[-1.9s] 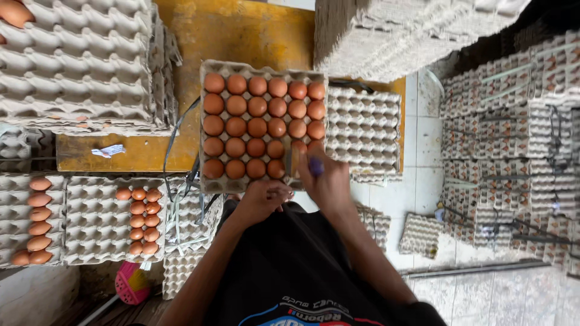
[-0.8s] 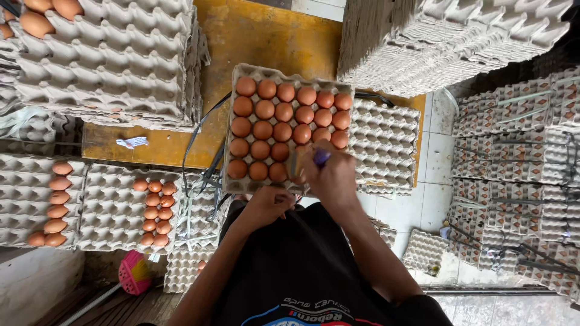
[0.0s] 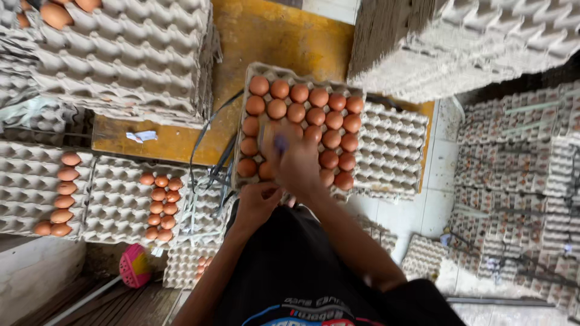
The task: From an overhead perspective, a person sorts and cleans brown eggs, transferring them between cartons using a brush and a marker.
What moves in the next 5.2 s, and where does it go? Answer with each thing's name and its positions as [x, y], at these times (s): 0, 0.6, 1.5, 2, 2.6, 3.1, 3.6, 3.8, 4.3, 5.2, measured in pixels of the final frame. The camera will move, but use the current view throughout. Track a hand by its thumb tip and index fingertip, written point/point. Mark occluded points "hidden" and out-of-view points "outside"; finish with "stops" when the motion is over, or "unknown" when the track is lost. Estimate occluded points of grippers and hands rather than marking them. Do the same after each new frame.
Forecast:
paintbrush with purple handle tip: [273, 139] [335, 169] [341, 149] [289, 116] [384, 132] [374, 108] [290, 77] [349, 132] [385, 119] [411, 126]
left hand: [282, 186]/[285, 189] [294, 189]/[279, 202] [241, 147]/[240, 131] [244, 147]/[239, 131] [249, 147]/[243, 129] [250, 146]/[242, 128] [249, 147]/[242, 129] [252, 146]/[243, 130] [250, 145]/[242, 129] [283, 147]/[267, 126]
right hand: [279, 132]/[285, 133] [343, 179]/[331, 168] [333, 153]/[331, 147] [278, 120]/[285, 120] [394, 140]/[391, 134] [372, 117]/[370, 111] [278, 72]/[286, 83] [345, 124]/[364, 137] [384, 122]/[381, 122] [420, 95]/[402, 106]

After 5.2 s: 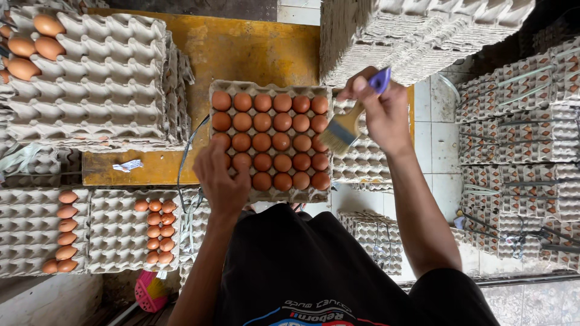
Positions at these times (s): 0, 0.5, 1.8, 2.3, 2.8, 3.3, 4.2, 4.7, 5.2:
paintbrush with purple handle tip: [353, 114] [335, 152] [293, 49] [261, 46] [233, 53] [255, 63] [234, 41] [333, 60] [371, 103]
left hand: [244, 155]/[224, 137] [281, 146]/[275, 135] [286, 150]/[282, 129] [251, 163]/[246, 167] [251, 164]/[241, 159] [252, 166]/[243, 158] [251, 165]/[242, 157] [248, 164]/[238, 159] [251, 170]/[242, 167]
right hand: [353, 82]/[341, 96] [301, 155]/[300, 141] [294, 28]/[292, 40] [254, 42]/[262, 48] [225, 58]/[232, 62] [250, 64]/[254, 67] [226, 47]/[236, 49] [325, 60]/[328, 62] [364, 96]/[363, 103]

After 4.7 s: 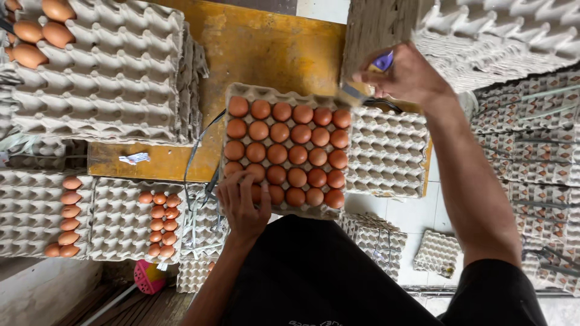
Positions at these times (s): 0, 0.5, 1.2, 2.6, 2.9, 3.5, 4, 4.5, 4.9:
paintbrush with purple handle tip: [365, 80] [401, 129] [391, 174] [368, 132] [370, 140] [381, 137] [381, 139] [380, 136] [371, 137]
left hand: [264, 184]/[254, 177] [266, 188]/[257, 184] [266, 192]/[255, 188] [319, 133]/[314, 125] [330, 123]/[321, 107] [326, 122]/[319, 110] [322, 119]/[323, 97] [318, 123]/[318, 109] [281, 117]/[278, 111]
right hand: [357, 79]/[359, 80] [395, 121]/[392, 128] [385, 162]/[380, 180] [344, 128]/[352, 113] [348, 130]/[355, 112] [338, 126]/[345, 110] [363, 133]/[364, 128] [364, 134]/[362, 127] [335, 123]/[339, 113]

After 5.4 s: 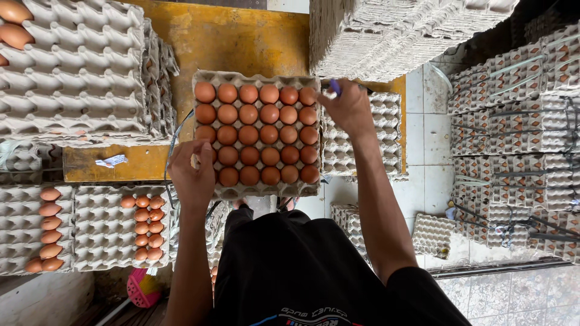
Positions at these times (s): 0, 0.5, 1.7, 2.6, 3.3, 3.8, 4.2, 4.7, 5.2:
paintbrush with purple handle tip: [339, 93] [336, 130] [302, 215] [291, 218] [240, 228] [210, 237] [184, 223] [158, 176] [159, 118]
left hand: [204, 144]/[208, 142] [199, 148]/[202, 147] [219, 169]/[195, 146] [206, 207]/[190, 192] [200, 209]/[190, 191] [193, 212]/[192, 193] [170, 221]/[168, 213] [207, 207]/[212, 204] [215, 201]/[212, 213]
right hand: [315, 97]/[329, 95] [302, 120]/[316, 117] [301, 230]/[299, 225] [292, 238]/[293, 232] [246, 243]/[242, 238] [208, 248]/[211, 244] [183, 230]/[181, 226] [147, 172]/[159, 177] [149, 113]/[153, 113]

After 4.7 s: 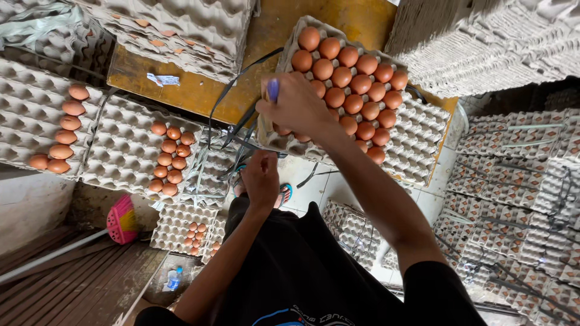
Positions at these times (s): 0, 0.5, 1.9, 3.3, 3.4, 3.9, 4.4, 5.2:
paintbrush with purple handle tip: [270, 102] [275, 46] [341, 16] [403, 125] [406, 124] [476, 159] [487, 184] [448, 158]
cardboard tray full of brown eggs: [337, 96] [337, 96] [337, 96] [346, 104] [347, 102] [404, 126] [451, 162] [423, 138]
left hand: [269, 155]/[274, 154] [280, 152]/[273, 163] [278, 150]/[274, 160] [312, 65]/[291, 77] [309, 65]/[289, 76] [355, 98]/[332, 93] [447, 138]/[404, 133] [402, 116]/[395, 124]
right hand: [260, 94]/[273, 104] [268, 37]/[272, 39] [346, 2]/[341, 14] [403, 106]/[390, 120] [405, 105]/[393, 120] [472, 141]/[461, 151] [487, 171]/[477, 174] [451, 144]/[442, 151]

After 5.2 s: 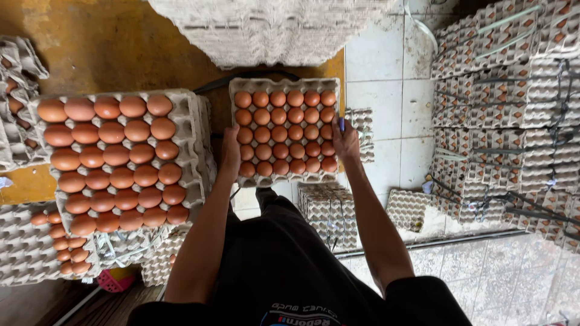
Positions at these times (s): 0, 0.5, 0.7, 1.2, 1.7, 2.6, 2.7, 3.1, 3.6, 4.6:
paintbrush with purple handle tip: [342, 134] [342, 133] [343, 134] [344, 130] [342, 131] [348, 155] [347, 154] [354, 147] [246, 146] [173, 105]
left hand: [236, 125]/[240, 132] [243, 123]/[236, 121] [242, 121]/[237, 118] [242, 120]/[239, 118] [242, 119]/[237, 118] [239, 119]/[241, 116] [240, 121]/[238, 118] [240, 127]/[227, 125] [192, 244]/[181, 252] [110, 255]/[114, 261]
right hand: [334, 118]/[335, 126] [335, 119]/[335, 126] [334, 119]/[334, 126] [336, 116]/[336, 123] [334, 117]/[333, 126] [341, 121]/[340, 134] [341, 122]/[340, 134] [356, 121]/[356, 127] [252, 151]/[251, 139] [146, 105]/[169, 101]

